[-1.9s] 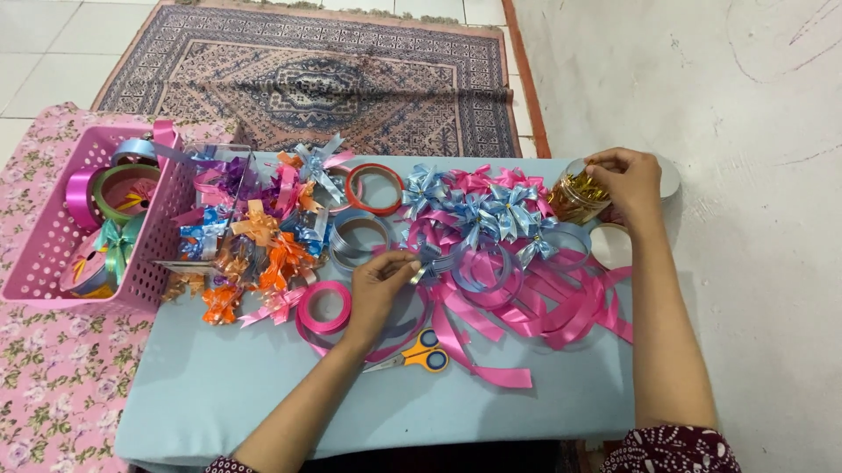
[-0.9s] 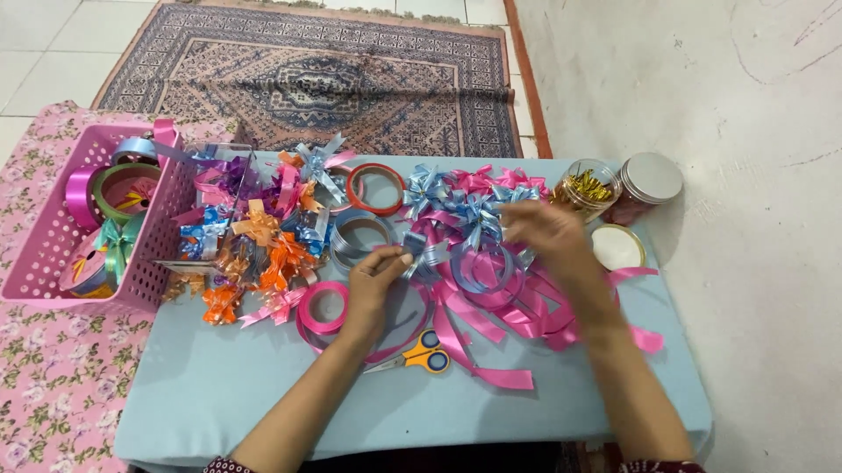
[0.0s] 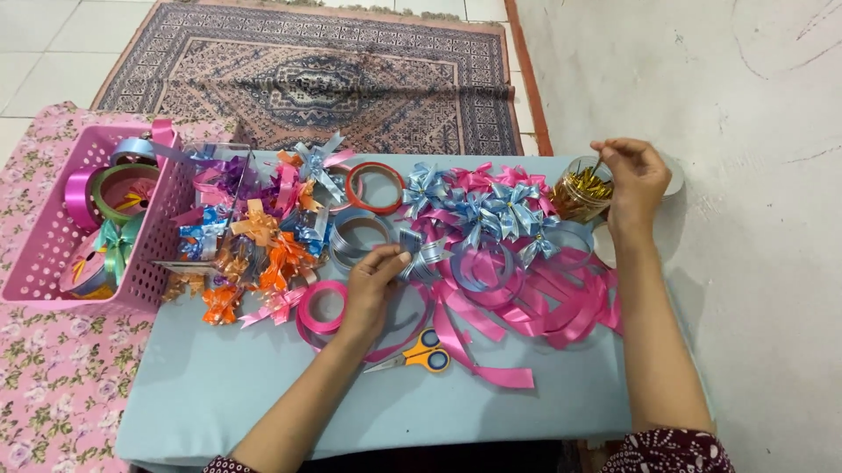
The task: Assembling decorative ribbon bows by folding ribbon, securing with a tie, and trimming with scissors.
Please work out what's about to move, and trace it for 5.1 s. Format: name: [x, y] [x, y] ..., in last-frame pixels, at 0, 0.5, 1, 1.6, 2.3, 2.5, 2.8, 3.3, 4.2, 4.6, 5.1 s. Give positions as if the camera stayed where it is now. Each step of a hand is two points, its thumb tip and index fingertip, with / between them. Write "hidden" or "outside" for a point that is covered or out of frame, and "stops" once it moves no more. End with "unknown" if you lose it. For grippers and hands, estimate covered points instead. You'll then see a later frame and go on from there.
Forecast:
light blue ribbon bow: [417, 258] [418, 257] [419, 258] [424, 264] [436, 273] [437, 273] [428, 269] [432, 272] stops
gold twist tie: [597, 163] [579, 167] [580, 174] [436, 276] [433, 278] [434, 278] [428, 271] [432, 274] stops
left hand: [409, 256]/[403, 249] [409, 258]/[405, 249] [411, 257]/[407, 249] [413, 261]/[409, 254] [434, 278]/[432, 264] [435, 277]/[431, 266] [416, 262]/[410, 253] [423, 270]/[419, 261] [430, 275]/[427, 267] [427, 272]/[423, 264] [431, 278]/[428, 269]
right hand: [601, 149]/[610, 145] [579, 165]/[577, 162] [587, 179]/[583, 175] [435, 287]/[436, 267] [435, 281]/[444, 273] [432, 278]/[441, 271] [435, 283]/[437, 275] [442, 287]/[443, 279] [439, 279]/[441, 278] [442, 279]/[445, 271] [439, 283]/[446, 280]

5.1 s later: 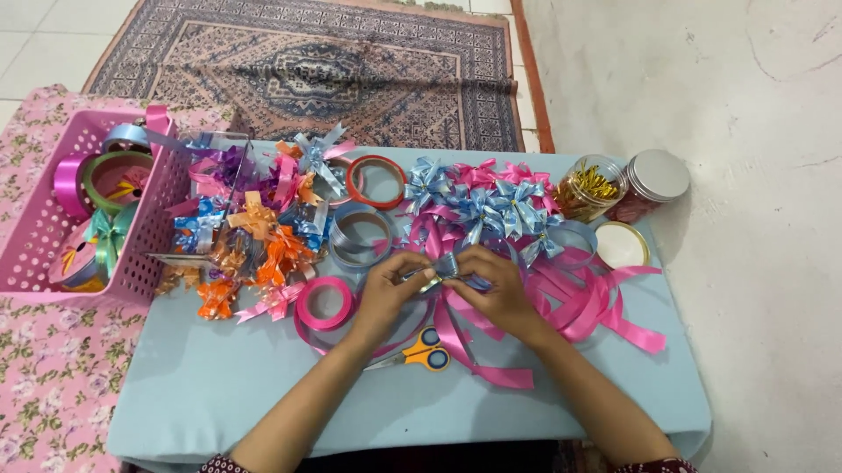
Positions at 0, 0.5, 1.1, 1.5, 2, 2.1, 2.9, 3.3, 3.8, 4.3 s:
light blue ribbon bow: [438, 275] [440, 279] [441, 284] [442, 285] [438, 285] [438, 285] [439, 280] [439, 287] [444, 290] [445, 296]
left hand: [437, 277]/[434, 268] [440, 284]/[439, 275] [441, 282]/[437, 276] [446, 282]/[441, 274] [441, 278]/[434, 277] [445, 275]/[441, 286] [443, 279]/[443, 275] [448, 293]/[448, 288] [449, 291]/[450, 293] [447, 300]/[450, 299]

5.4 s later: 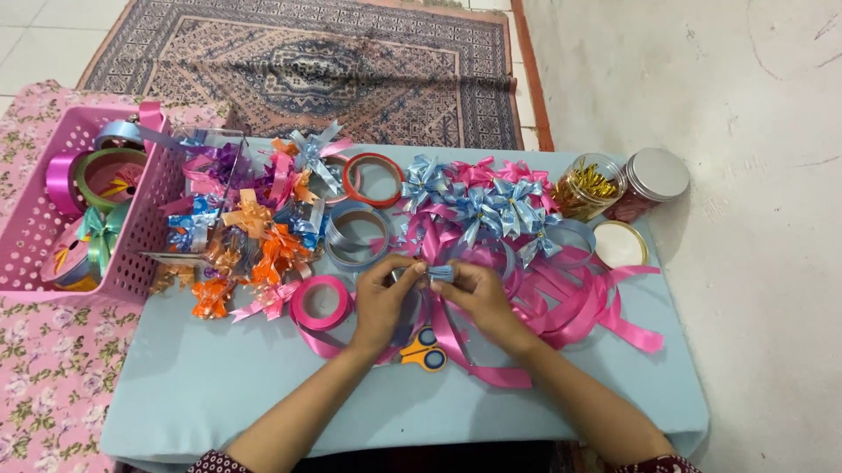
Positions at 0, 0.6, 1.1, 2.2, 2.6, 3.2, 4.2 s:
light blue ribbon bow: [426, 273] [427, 273] [432, 276] [430, 283] [431, 283] [441, 290] [464, 319]
left hand: [425, 266]/[424, 268] [425, 266]/[422, 272] [428, 269]/[429, 271] [437, 279]/[434, 278] [436, 277]/[437, 272] [442, 285]/[445, 283] [445, 311]/[457, 306]
right hand: [427, 287]/[436, 292] [434, 289]/[438, 257] [419, 304]/[422, 288] [434, 283]/[437, 275] [436, 280]/[443, 273] [447, 279]/[449, 275] [454, 303]/[449, 305]

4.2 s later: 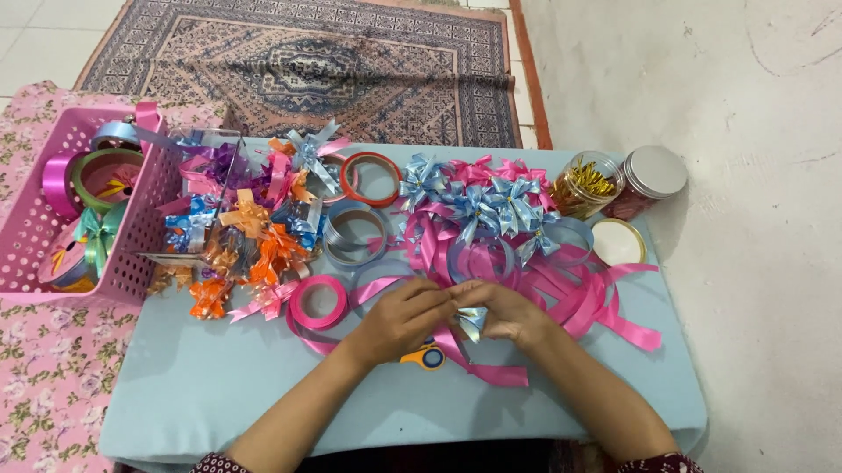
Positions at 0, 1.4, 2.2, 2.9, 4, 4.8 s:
light blue ribbon bow: [463, 317] [430, 275] [434, 278] [423, 276] [421, 284] [416, 284]
left hand: [445, 309]/[456, 304] [424, 268]/[427, 270] [430, 273]/[432, 274] [425, 273]/[428, 273] [430, 279]/[432, 281] [430, 278]/[430, 281]
right hand: [453, 301]/[448, 304] [475, 262]/[450, 253] [431, 292]/[433, 290] stops

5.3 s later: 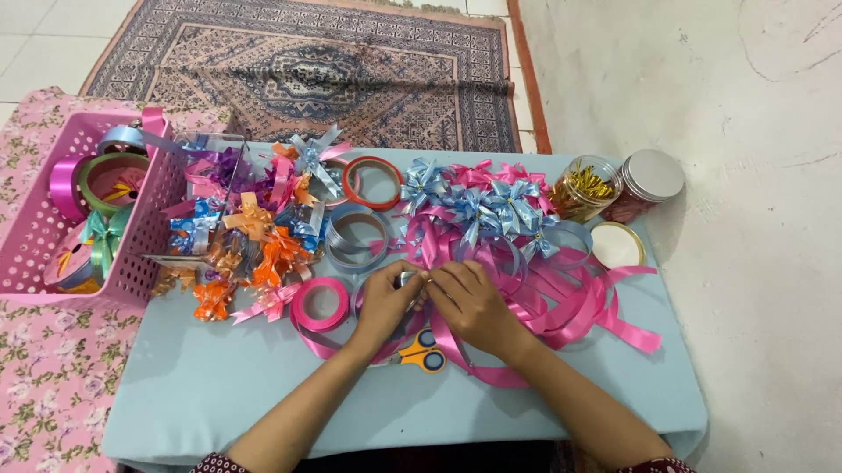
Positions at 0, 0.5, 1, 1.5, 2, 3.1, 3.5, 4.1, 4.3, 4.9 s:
light blue ribbon bow: [416, 280] [418, 283] [422, 287] [421, 284] [437, 283] [461, 318] [446, 300] [446, 298] [444, 297] [425, 284]
left hand: [425, 275]/[427, 279] [432, 276]/[432, 276] [434, 279]/[435, 280] [435, 274]/[433, 275] [433, 275]/[434, 279] [450, 309]/[454, 308] [441, 289]/[443, 286] [439, 291]/[445, 289] [437, 289]/[441, 289] [426, 280]/[432, 286]
right hand: [433, 285]/[423, 281] [433, 282]/[428, 279] [439, 284]/[436, 286] [436, 281]/[432, 280] [436, 279]/[439, 280] [456, 307]/[451, 292] [442, 291]/[444, 280] [446, 286]/[444, 280] [445, 281]/[447, 283] [432, 295]/[432, 298]

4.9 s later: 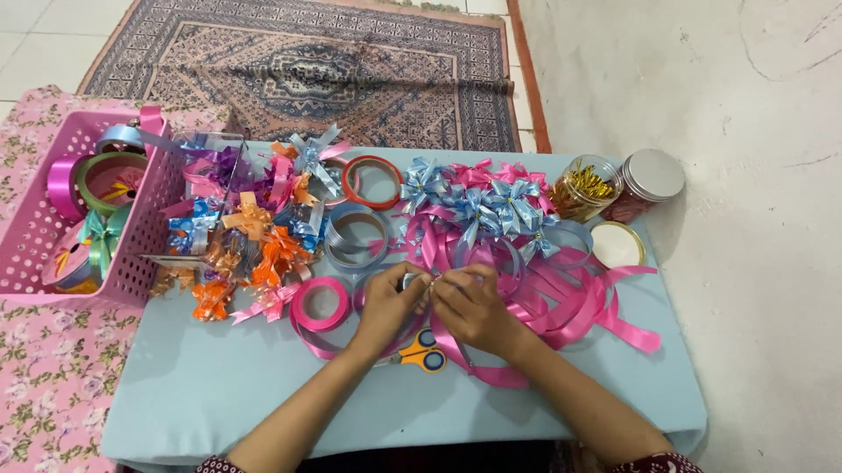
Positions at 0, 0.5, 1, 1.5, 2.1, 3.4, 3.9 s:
light blue ribbon bow: [424, 282] [420, 266] [428, 274] [433, 280] [439, 293] [468, 314] [458, 305]
left hand: [425, 278]/[431, 284] [412, 263]/[417, 261] [420, 268]/[425, 267] [424, 275]/[428, 278] [435, 289]/[438, 289] [453, 312]/[460, 307] [446, 304]/[450, 299]
right hand: [431, 293]/[431, 297] [429, 298]/[437, 273] [427, 289]/[425, 275] [432, 289]/[437, 280] [440, 299]/[442, 284] [457, 301]/[453, 302] [451, 296]/[452, 295]

